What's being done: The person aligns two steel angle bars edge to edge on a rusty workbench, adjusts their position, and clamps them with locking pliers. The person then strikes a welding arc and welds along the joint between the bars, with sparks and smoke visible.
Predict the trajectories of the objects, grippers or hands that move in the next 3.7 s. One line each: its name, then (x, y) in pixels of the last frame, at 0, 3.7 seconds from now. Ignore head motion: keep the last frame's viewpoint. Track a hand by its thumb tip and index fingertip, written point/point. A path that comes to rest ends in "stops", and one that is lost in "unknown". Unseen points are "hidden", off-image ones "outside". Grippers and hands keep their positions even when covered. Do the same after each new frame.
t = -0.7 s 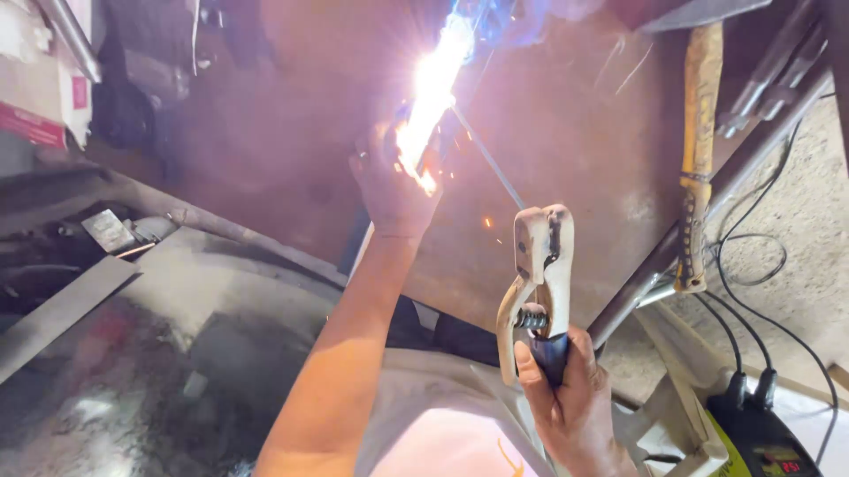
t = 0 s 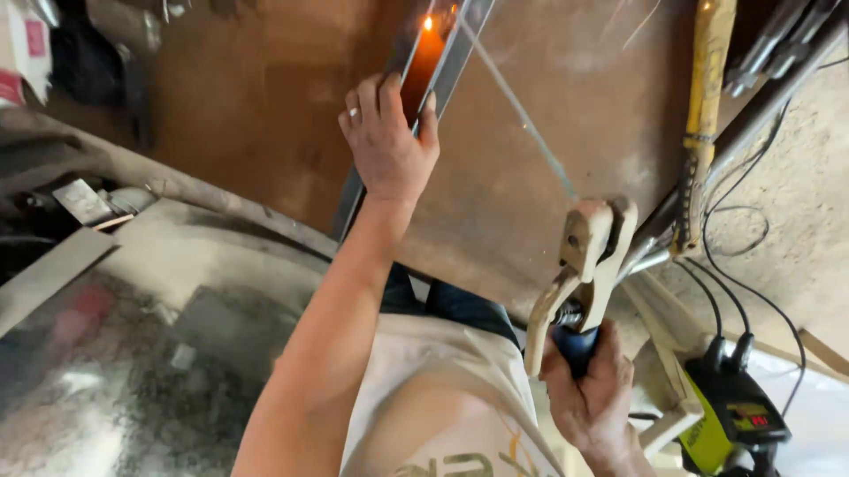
welding electrode holder with blue handle: (584, 285) (226, 244)
left hand: (430, 98)/(397, 74) outside
right hand: (549, 343)/(564, 329) (188, 270)/(232, 281)

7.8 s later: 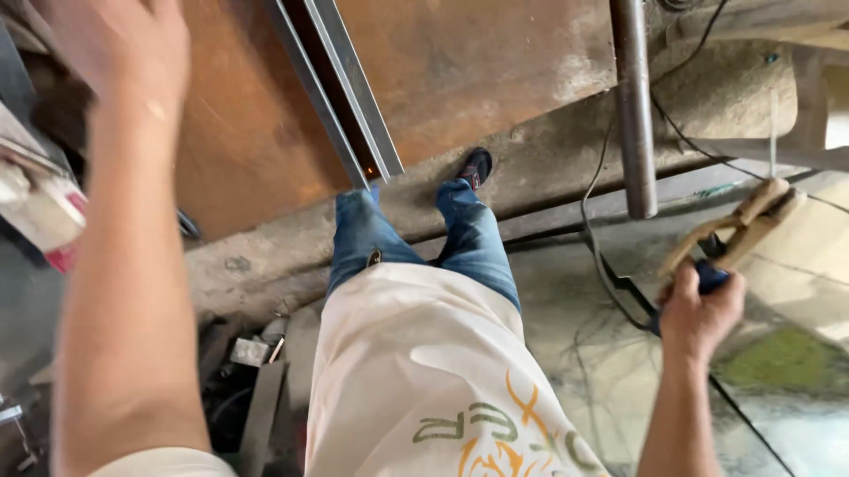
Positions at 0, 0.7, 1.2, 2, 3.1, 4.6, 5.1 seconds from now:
welding electrode holder with blue handle: (727, 246) (675, 51) (664, 26) (643, 15) (651, 40) stops
steel angle bar: (308, 80) (310, 73) (306, 67) (280, 26) (315, 8) (323, 80) (327, 78)
steel angle bar: (356, 80) (356, 80) (356, 80) (356, 80) (356, 80) (303, 113) (314, 104)
left hand: outside (367, 156)/(343, 180) (378, 150)/(346, 168) (368, 143)/(344, 161) outside (360, 147)/(347, 156) (363, 154)/(353, 154)
right hand: (688, 260)/(702, 269) (652, 49)/(661, 68) (633, 30)/(673, 43) (600, 34)/(645, 41) (621, 233)/(629, 247) (374, 169)/(389, 164) (382, 182)/(390, 169)

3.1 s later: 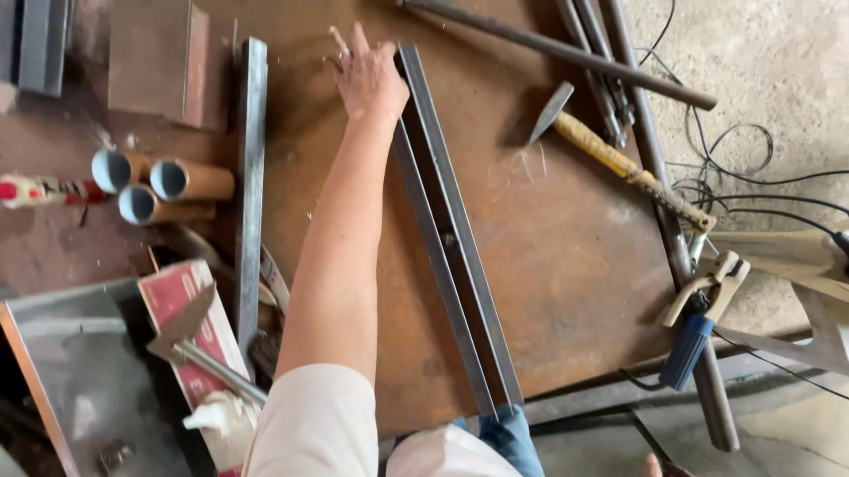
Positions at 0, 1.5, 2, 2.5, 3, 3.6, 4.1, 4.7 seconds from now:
steel angle bar: (434, 245) (434, 295) (436, 294) (436, 290) (434, 291) (433, 294) (434, 297) (440, 297)
steel angle bar: (464, 236) (465, 291) (467, 289) (467, 284) (465, 282) (464, 284) (466, 285) (472, 282)
left hand: (385, 71)/(389, 48) (464, 349)/(450, 353) (464, 353)/(455, 352) (467, 351)/(457, 348) (464, 350)/(456, 351) (463, 349)/(454, 351) (463, 349)/(454, 350) (460, 350)/(444, 355)
right hand: (662, 430)/(671, 445) (477, 368)/(488, 365) (478, 378)/(486, 367) (479, 373)/(485, 368) (479, 374)/(487, 366) (477, 375)/(485, 371) (479, 376)/(487, 368) (484, 368)/(496, 362)

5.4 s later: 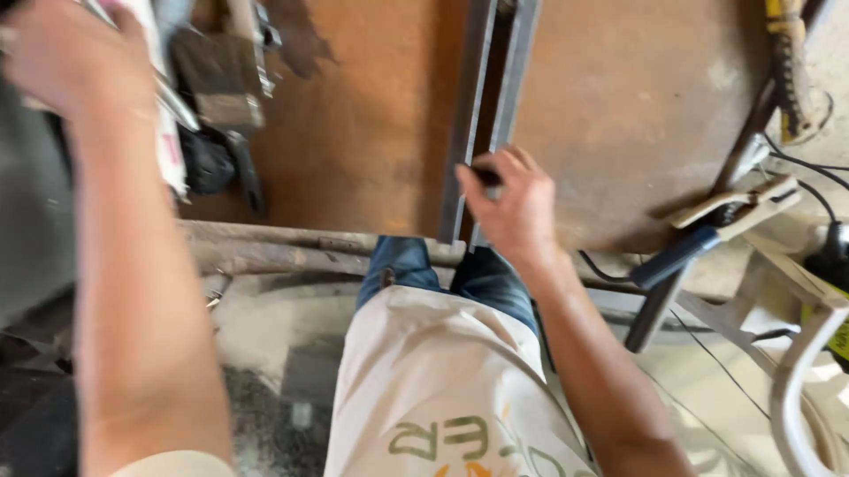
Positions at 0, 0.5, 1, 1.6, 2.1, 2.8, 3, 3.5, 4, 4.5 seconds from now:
steel angle bar: (468, 93) (468, 93) (468, 93) (484, 66) (480, 66) (477, 63) (476, 64) (467, 68) (456, 49) (461, 54)
steel chipping hammer with triangular blade: (149, 77) outside (579, 84) (595, 40) (577, 40) (565, 47) (562, 51) (486, 52) (475, 48) (484, 64)
crumpled white paper: (262, 55) (376, 24) (289, 22) stops
left hand: (129, 27)/(78, 38) (425, 37)/(387, 53) (508, 142)/(457, 62) (490, 143)/(485, 106) (486, 141)/(480, 104) (485, 141)/(477, 103) (482, 141)/(475, 104) (472, 139)/(465, 104) (462, 138)/(456, 96) (463, 141)/(458, 100)
right hand: (470, 174)/(482, 171) (422, 177)/(443, 79) (558, 162)/(567, 160) (572, 99)/(550, 127) (563, 98)/(545, 126) (560, 113)/(541, 143) (560, 113)/(540, 143) (478, 118)/(501, 121) (454, 102)/(481, 103) (459, 127)/(480, 131)

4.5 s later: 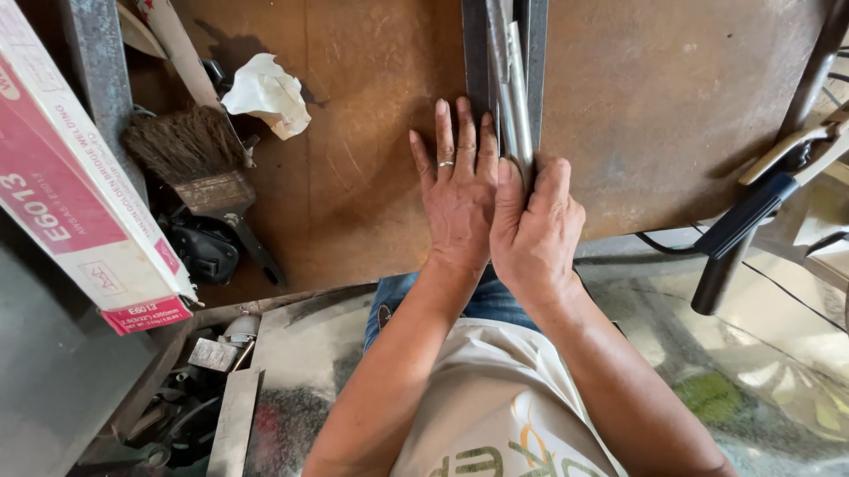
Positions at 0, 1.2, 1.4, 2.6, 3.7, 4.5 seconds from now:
welding electrode holder with blue handle: (785, 180) (800, 213) outside (669, 227) (607, 236) (616, 244)
steel angle bar: (475, 66) (583, 100) (582, 83) (632, 25) outside (638, 53)
steel chipping hammer with triangular blade: (511, 80) (637, 71) stops
left hand: (498, 162)/(481, 117) (503, 148)/(479, 122) (503, 151)/(487, 129) (515, 145)/(508, 124) (527, 165)/(519, 141) (522, 162)/(511, 143)
right hand: (506, 169)/(529, 165) (801, 207)/(821, 204) outside (644, 295)/(707, 192) (588, 289)/(626, 204) (594, 298)/(644, 212)

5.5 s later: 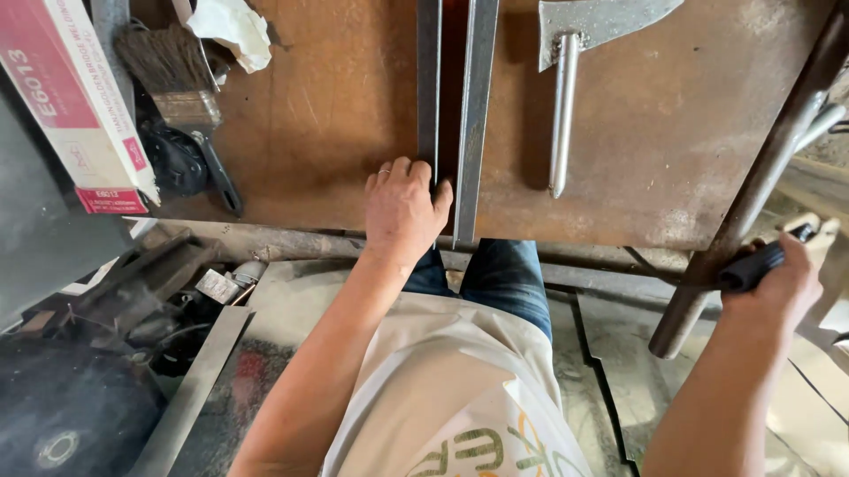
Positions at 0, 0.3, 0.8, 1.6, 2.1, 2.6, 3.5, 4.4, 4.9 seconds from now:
welding electrode holder with blue handle: (783, 249) (740, 269) hidden hidden hidden hidden hidden hidden (666, 302)
steel angle bar: (428, 80) (417, 82) (402, 102) (389, 104) (390, 103) (388, 106) (389, 108) (383, 107) (375, 92)
steel angle bar: (476, 86) (476, 86) (476, 86) (428, 146) (423, 147) (419, 149) (411, 151) (395, 140) (395, 140)
left hand: (446, 180)/(424, 185) (434, 189)/(415, 199) (420, 200)/(401, 211) (415, 204)/(396, 218) (413, 205)/(394, 220) (411, 207)/(393, 220) (412, 208)/(393, 222) (407, 205)/(379, 216) (388, 213)/(356, 217)
right hand: (792, 237)/(788, 238) (754, 240)/(733, 232) (469, 271)/(475, 272) (400, 253)/(429, 245) (397, 254)/(426, 247) (418, 257)/(426, 249) (420, 258)/(427, 251) (553, 284)/(550, 289) (691, 267)/(651, 260)

